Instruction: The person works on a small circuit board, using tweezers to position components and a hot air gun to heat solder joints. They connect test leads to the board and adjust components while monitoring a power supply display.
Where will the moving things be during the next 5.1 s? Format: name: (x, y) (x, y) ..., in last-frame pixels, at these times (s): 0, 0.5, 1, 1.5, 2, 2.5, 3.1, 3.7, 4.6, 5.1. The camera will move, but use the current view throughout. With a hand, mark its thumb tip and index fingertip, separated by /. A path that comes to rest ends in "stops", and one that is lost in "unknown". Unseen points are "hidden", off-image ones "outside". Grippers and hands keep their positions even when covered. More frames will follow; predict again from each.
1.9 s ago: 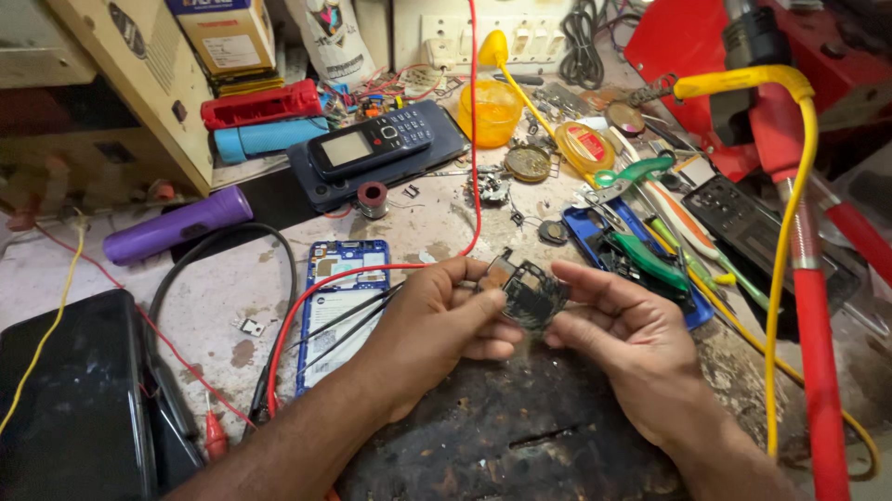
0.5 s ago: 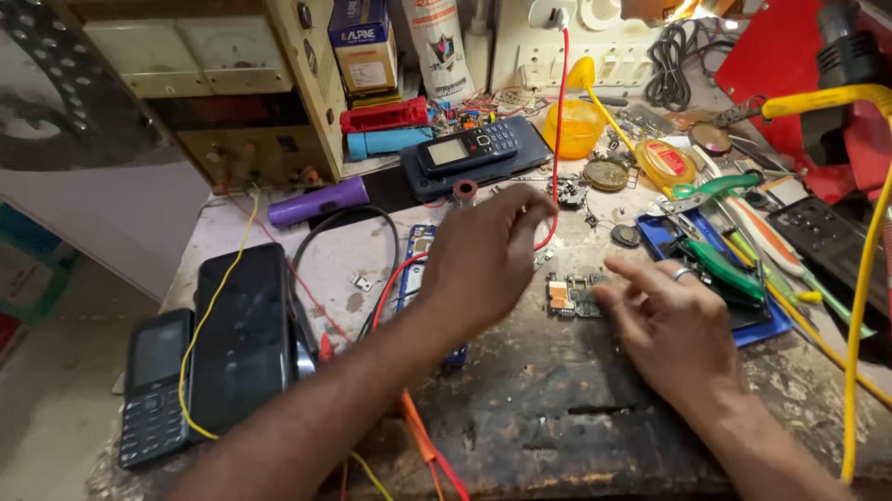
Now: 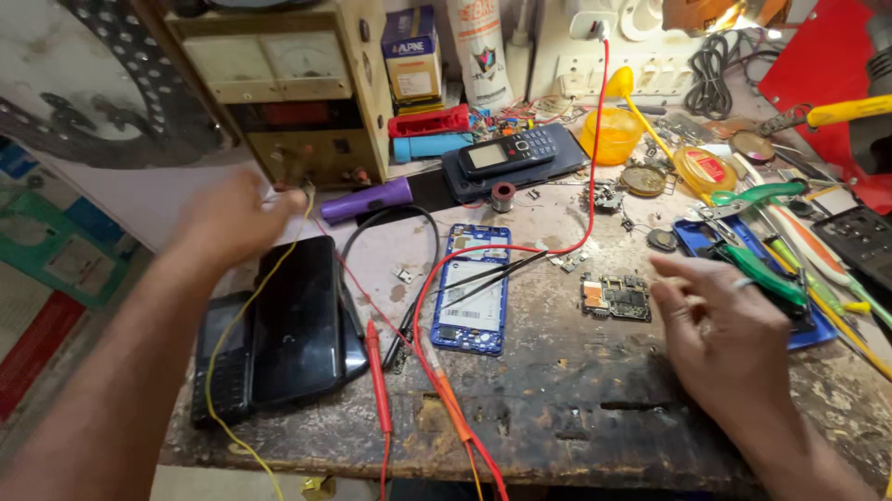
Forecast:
small phone circuit board: (615, 296) (615, 296) (615, 296) (615, 296) (615, 296) (615, 296) (615, 296) (615, 296) (634, 301) (632, 302)
thin yellow test wire: (213, 362) (217, 404) (399, 226) (613, 326) (383, 343) (358, 314) (352, 302) (353, 305) (349, 308) (343, 311)
thin red test wire: (376, 306) (381, 293) (568, 361) (635, 346) (386, 353) (627, 378) (588, 441) (584, 450) (582, 459) (576, 442)
left hand: (304, 198)/(265, 206) (326, 194)/(325, 210) (503, 240)/(500, 220) (541, 284)/(535, 232) (664, 371)/(651, 348) (636, 319)/(631, 309) (599, 301)/(603, 293) (595, 292)/(599, 282) (596, 300)/(597, 294) (571, 309)/(586, 298)
right hand: (658, 288)/(664, 266) (620, 319)/(618, 297) (644, 320)/(612, 263) (701, 394)/(672, 361) (694, 387)/(676, 352) (666, 370)/(666, 322) (766, 345)/(735, 316) (740, 328)/(728, 312) (709, 350)/(693, 320) (721, 367)/(717, 337)

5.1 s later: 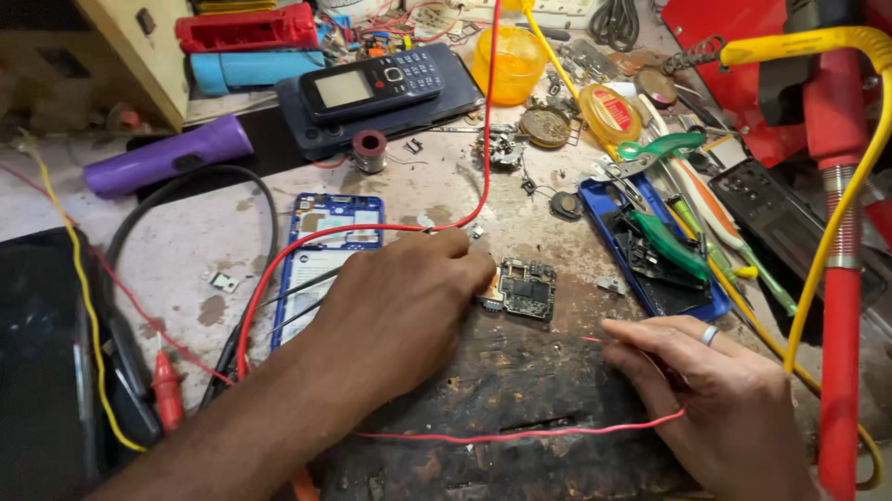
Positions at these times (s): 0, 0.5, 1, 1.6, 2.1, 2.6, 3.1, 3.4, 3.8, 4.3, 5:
thin yellow test wire: (98, 359) (103, 363) (104, 360) (124, 333) (86, 329) (100, 298) (94, 281) (94, 282) (102, 282) (114, 268) (123, 279)
thin red test wire: (467, 440) (484, 446) (516, 405) (177, 291) (547, 323) (554, 299) (553, 292) (549, 291) (549, 295) stops
left hand: (450, 304)/(468, 287) (455, 303)/(475, 283) (454, 302)/(467, 288) (460, 309)/(470, 289) (557, 384)/(456, 295) (518, 369)/(474, 301) (471, 332)/(472, 310) (476, 332)/(468, 320) (473, 331)/(478, 295) (478, 307)/(483, 281) (481, 313)/(481, 287)
right hand: (614, 354)/(611, 320) (519, 330)/(524, 316) (521, 320)/(529, 302) (525, 300)/(533, 296) (585, 311)/(562, 195) (645, 174)/(629, 157) (636, 186)/(622, 188) (641, 170)/(634, 190) (536, 23)/(539, 24) outside outside

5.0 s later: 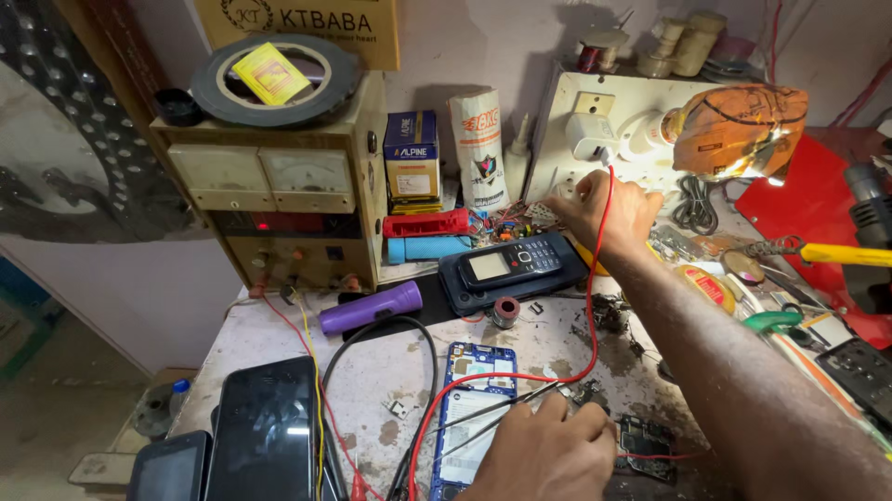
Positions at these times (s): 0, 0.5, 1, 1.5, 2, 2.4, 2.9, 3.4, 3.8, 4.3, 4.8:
thin yellow test wire: (319, 404) (318, 414) (317, 418) (319, 417) (320, 416) (320, 421) (323, 426) (325, 435) (311, 436) (351, 446) (351, 469)
thin red test wire: (652, 456) (655, 463) (656, 463) (656, 461) (657, 460) (655, 464) (655, 449) (347, 450) (662, 470) outside outside
left hand: (596, 468)/(593, 443) (592, 497)/(597, 451) (589, 497)/(596, 448) (589, 494)/(594, 450) (590, 493)/(598, 452) (588, 489)/(595, 449) (584, 480)/(588, 441) (602, 482)/(587, 459) (593, 463)/(590, 437) (607, 474)/(613, 436) (621, 477)/(604, 439)
right hand: (551, 206)/(583, 200) (558, 204)/(582, 201) (548, 209)/(587, 193) (553, 205)/(580, 200) (550, 206)/(581, 198) (559, 206)/(595, 194) (661, 257)/(663, 248) (653, 484)/(635, 447) outside/(723, 497) outside outside

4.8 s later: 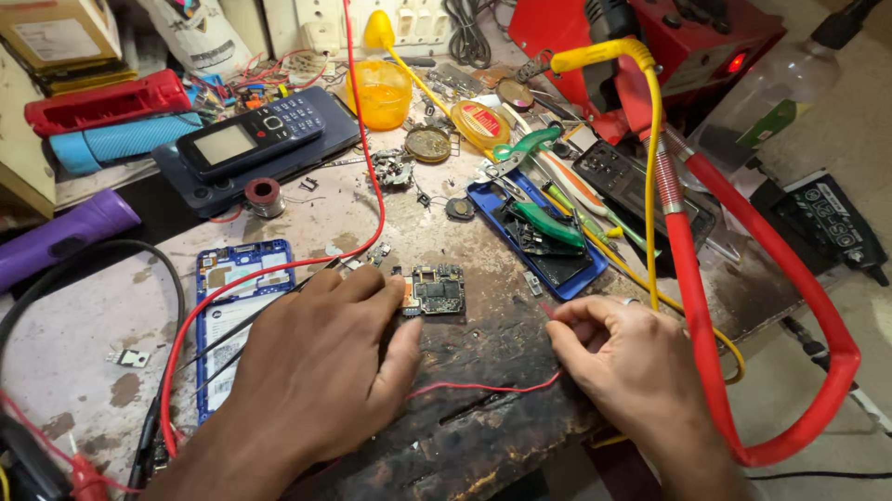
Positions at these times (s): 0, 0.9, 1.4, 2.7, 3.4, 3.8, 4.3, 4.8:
thin yellow test wire: (4, 480) outside outside outside outside outside outside outside
thin red test wire: (467, 387) (436, 431) (432, 451) (505, 471) (508, 466) (509, 466) (506, 474) (454, 480)
left hand: (408, 335)/(394, 303) (389, 327)/(393, 304) (382, 311)/(392, 252) (438, 359)/(434, 350) (428, 343)/(429, 334) (411, 314)/(400, 308) (441, 344)/(435, 329) (394, 284)/(390, 271)
right hand: (551, 325)/(564, 314) (562, 358)/(558, 325) (563, 368)/(560, 333) (478, 359)/(477, 337) (466, 352)/(462, 328) (471, 336)/(468, 326) (458, 352)/(457, 342) (456, 329)/(459, 313)

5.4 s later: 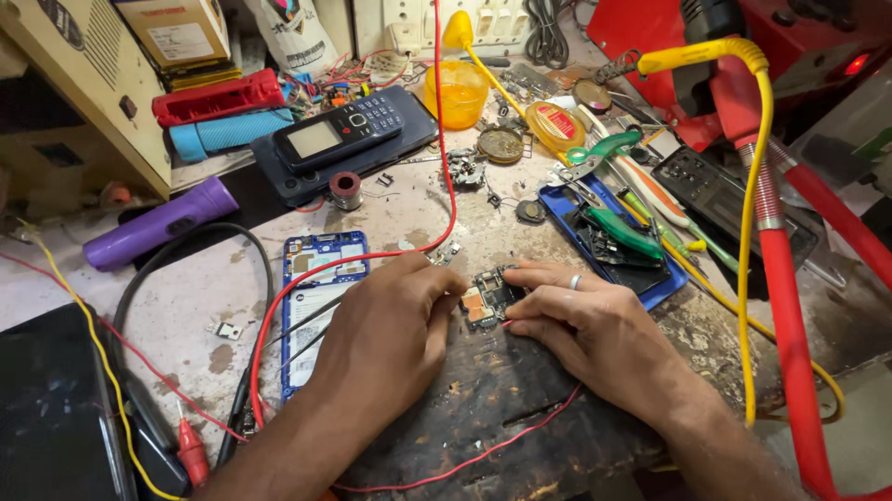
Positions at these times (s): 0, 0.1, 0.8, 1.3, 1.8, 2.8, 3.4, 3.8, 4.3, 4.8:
thin red test wire: (460, 468) (461, 466) (457, 467) (473, 482) (499, 475) (544, 454) (528, 478) (502, 490) outside (486, 497)
left hand: (448, 306)/(458, 290) (454, 308)/(461, 291) (452, 312)/(468, 303) (457, 319)/(471, 304) (452, 321)/(468, 306) (452, 326)/(464, 312) (457, 324)/(469, 304) (454, 333)/(471, 302) (469, 336)/(474, 302) (468, 334)/(472, 300)

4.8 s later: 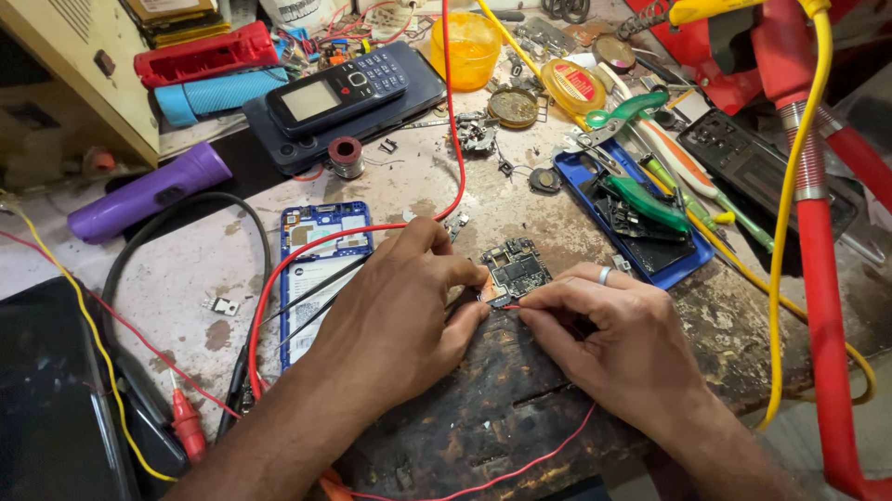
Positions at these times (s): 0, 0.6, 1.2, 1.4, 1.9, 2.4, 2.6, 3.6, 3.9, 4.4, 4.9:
thin red test wire: (495, 480) (486, 483) (485, 487) (484, 492) (483, 493) (480, 484) (479, 482) (578, 474) (546, 472) (534, 474) (494, 470)
left hand: (478, 313)/(482, 278) (481, 313)/(483, 276) (482, 312)/(483, 276) (483, 310)/(483, 277) (482, 309)/(485, 275) (457, 274)/(481, 253) (487, 297)/(508, 277) (496, 270)/(483, 270) (517, 299)/(502, 303) (526, 296)/(513, 297) (528, 305)/(525, 292)
right hand: (531, 315)/(532, 303) (528, 317)/(533, 307) (525, 318)/(523, 304) (523, 317)/(524, 305) (521, 311)/(522, 299) (531, 300)/(531, 290) (534, 301)/(531, 290) (556, 302)/(539, 313) (546, 307)/(539, 301) (542, 309)/(545, 299) (557, 307)/(547, 288)

